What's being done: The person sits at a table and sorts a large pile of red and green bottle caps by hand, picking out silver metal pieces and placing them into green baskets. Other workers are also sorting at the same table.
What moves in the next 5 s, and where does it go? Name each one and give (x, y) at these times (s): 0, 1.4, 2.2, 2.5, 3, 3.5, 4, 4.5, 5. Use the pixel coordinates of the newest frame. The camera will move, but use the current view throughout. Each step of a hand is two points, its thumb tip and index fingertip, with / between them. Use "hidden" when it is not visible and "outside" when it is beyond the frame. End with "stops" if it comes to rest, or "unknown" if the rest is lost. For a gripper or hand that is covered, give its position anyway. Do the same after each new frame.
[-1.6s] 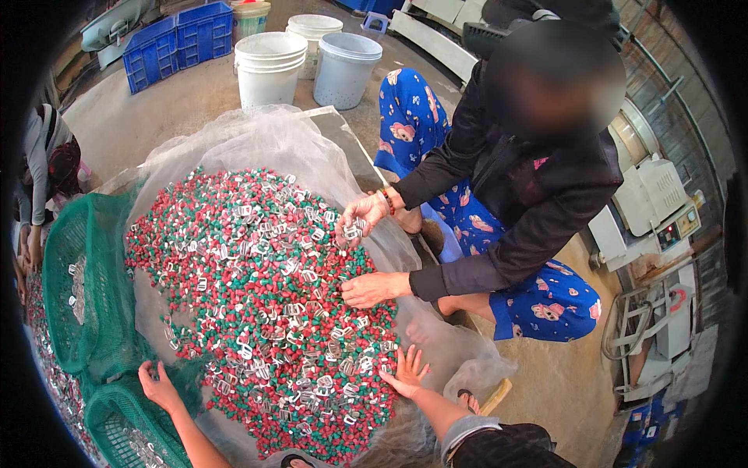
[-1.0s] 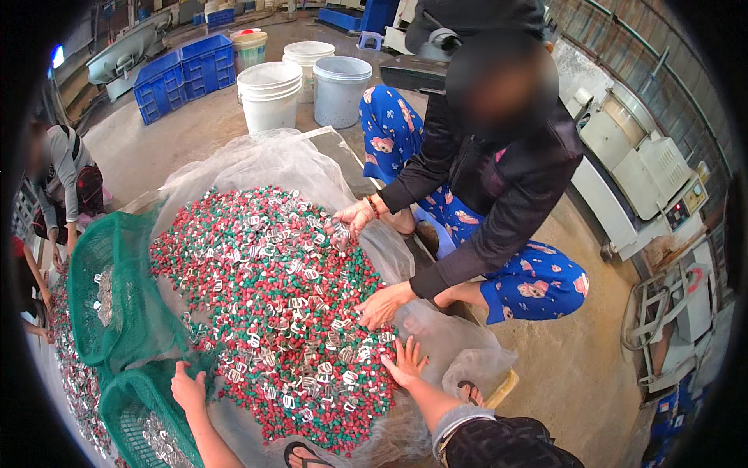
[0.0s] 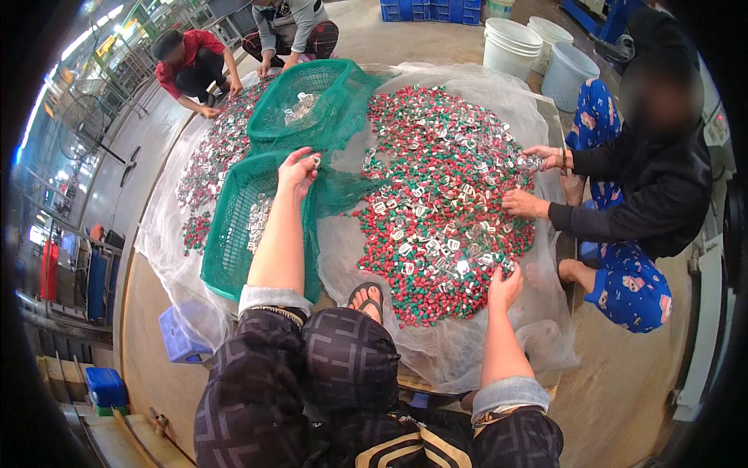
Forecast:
bunch of silver metal buckles: hidden hidden hidden hidden hidden hidden (429, 264) (428, 259) (452, 264)
left hand: (313, 159)/(308, 149) (341, 170)/(337, 166) (332, 178)/(334, 181) (407, 221)/(400, 218) (400, 271)/(399, 260) (417, 253)/(409, 249) (424, 264)/(422, 265) (419, 259)/(416, 263) (406, 243)/(407, 240)
right hand: (498, 269)/(516, 263) (352, 161)/(348, 164) (474, 227)/(479, 225) (483, 254)/(489, 248) (453, 267)/(458, 261) (454, 268)/(463, 262) (436, 258)/(432, 258) (437, 252)/(434, 253) (459, 240)/(450, 242)

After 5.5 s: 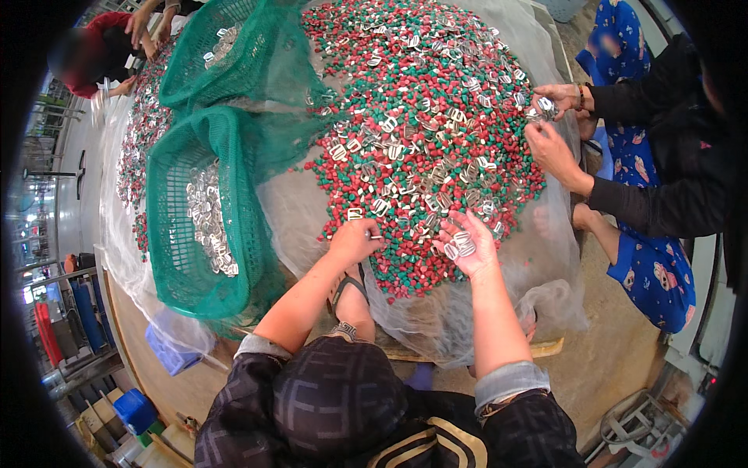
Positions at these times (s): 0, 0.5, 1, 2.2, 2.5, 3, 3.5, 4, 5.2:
bunch of silver metal buckles: (459, 246) (440, 224) (432, 212) (415, 234) (436, 249) (435, 256) (423, 248) (452, 255) (452, 256)
left hand: (376, 243)/(373, 235) (426, 237)/(415, 228) (396, 199)/(388, 188) (416, 236)/(415, 229) (377, 199)/(375, 192) (355, 205)/(350, 206) (357, 233)/(347, 220) (421, 227)/(415, 213) (429, 235)/(436, 225)
right hand: (465, 214)/(454, 212) (441, 214)/(437, 184) (433, 194)/(427, 183) (436, 192)/(432, 185) (447, 227)/(439, 233) (424, 228)/(424, 237) (408, 251)/(413, 252) (453, 232)/(446, 236) (450, 235)/(447, 230)

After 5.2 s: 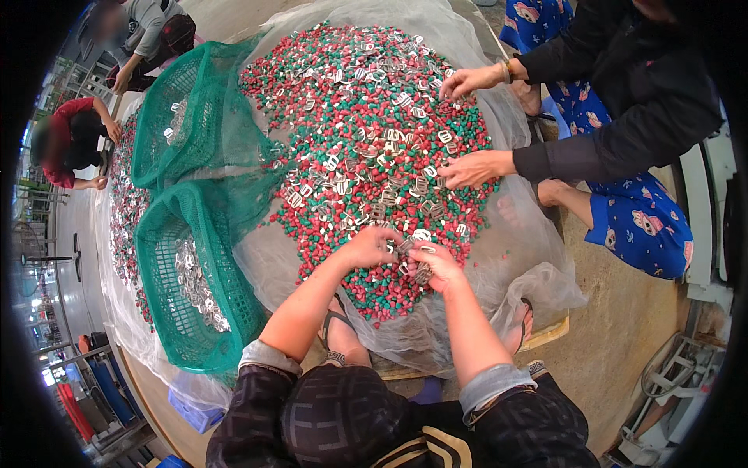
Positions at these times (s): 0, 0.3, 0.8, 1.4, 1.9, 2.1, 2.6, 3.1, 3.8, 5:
bunch of silver metal buckles: (421, 267) (445, 258) (439, 256) (423, 255) (442, 253) (427, 263) (422, 270) (441, 264) (432, 242) (436, 256)
bunch of silver metal buckles: hidden hidden hidden hidden hidden hidden (398, 261) (373, 256) (366, 246) hidden
left hand: (393, 252)/(398, 241) (387, 243)/(385, 231) (365, 228)/(364, 227) (399, 242)/(396, 230) (412, 238)/(409, 234) (414, 242)/(405, 237) (408, 271)/(408, 259) (384, 239)/(385, 244) (376, 243)/(374, 240) (398, 249)/(393, 239)
right hand: (413, 247)/(411, 243) (448, 241)/(442, 236) (439, 242)/(439, 232) (418, 243)/(424, 237) (436, 240)/(429, 236) (414, 254)/(407, 251) (427, 274)/(426, 263) (439, 245)/(441, 246) (421, 239)/(427, 235) (445, 224)/(423, 234)

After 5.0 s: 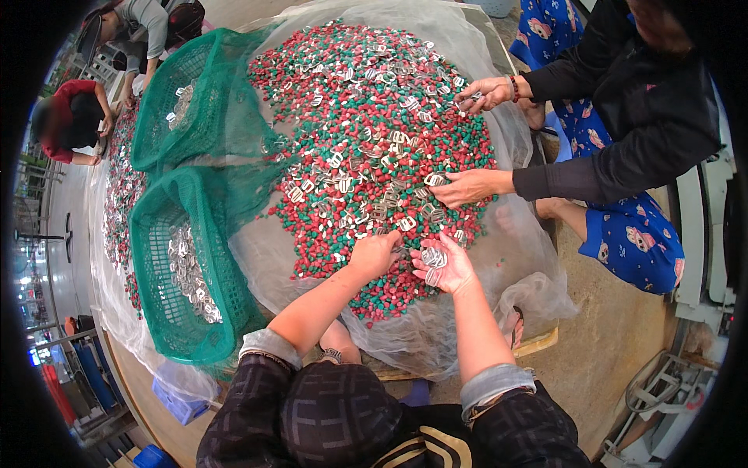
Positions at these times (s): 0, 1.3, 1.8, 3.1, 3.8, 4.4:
bunch of silver metal buckles: (434, 263) (426, 252) (417, 264) (417, 263) (419, 250) (333, 258)
bunch of silver metal buckles: hidden hidden (334, 255) (356, 252) hidden hidden
left hand: (396, 254)/(392, 244) (392, 264)/(381, 250) (351, 254)/(343, 253) (364, 260)/(349, 260) (199, 241)/(173, 237) (321, 240)/(338, 240)
right hand: (444, 233)/(422, 241) (409, 253)/(415, 251) (407, 254)/(412, 251) (409, 242)/(412, 248) (416, 227)/(413, 236) (337, 267)/(339, 241)

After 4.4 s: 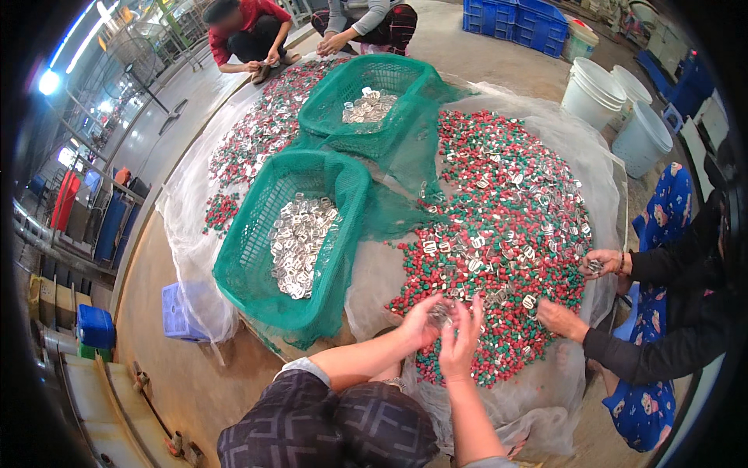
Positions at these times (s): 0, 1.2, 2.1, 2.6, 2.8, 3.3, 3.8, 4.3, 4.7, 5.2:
bunch of silver metal buckles: hidden (471, 338) (485, 351) (474, 345) (476, 349) (468, 354) (459, 351) (464, 343) (467, 337) (478, 350)
few silver metal buckles: hidden hidden hidden hidden hidden hidden hidden (423, 329) (420, 300) (425, 295)
left hand: (436, 294)/(449, 302) (463, 334)/(478, 319) (462, 315)/(464, 307) (449, 299)/(445, 300) (435, 331)/(429, 321) (468, 347)/(473, 339) (457, 364)/(452, 352) (422, 336)/(425, 321) (427, 310)/(426, 304) (431, 303)/(423, 295)
right hand: (449, 323)/(460, 305) (484, 338)/(490, 335) (485, 344)/(490, 341) (479, 328)/(471, 331) (503, 327)/(470, 327) (503, 330)/(466, 327) (487, 328)/(458, 328) (485, 335)/(478, 339) (463, 343)/(471, 332) (477, 337)/(477, 339)

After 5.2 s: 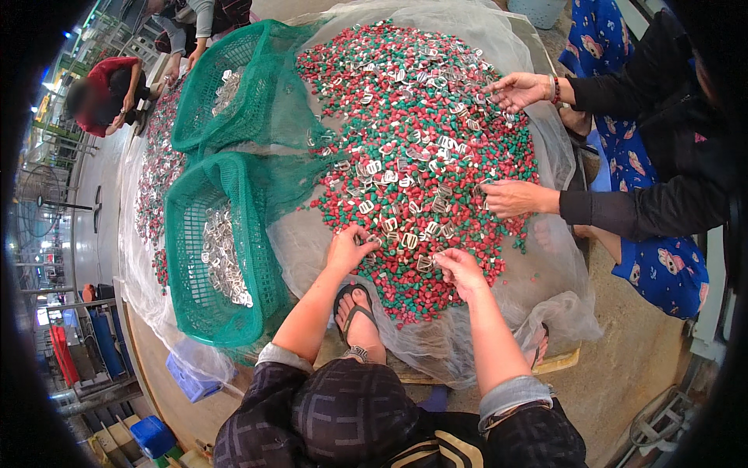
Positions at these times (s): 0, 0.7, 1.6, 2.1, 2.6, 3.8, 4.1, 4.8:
bunch of silver metal buckles: (444, 270) (446, 259) (428, 254) (428, 258) (425, 258) (443, 266) (453, 263) (482, 267)
few silver metal buckles: (362, 240) (416, 259) (399, 251) (396, 256) (389, 250) (333, 250) (275, 190) hidden
left hand: (372, 244)/(360, 241) (426, 268)/(422, 261) (409, 254)/(407, 249) (409, 257)/(408, 251) (402, 248)/(403, 245) (337, 234)/(337, 227) (246, 172)/(273, 169) (333, 198)/(344, 199)
right hand: (435, 258)/(438, 259) (450, 250)/(449, 261) (429, 245)/(429, 245) (431, 246)/(423, 247) (426, 254)/(417, 245) (449, 234)/(426, 242) (459, 233)/(438, 239) (477, 235)/(474, 239)

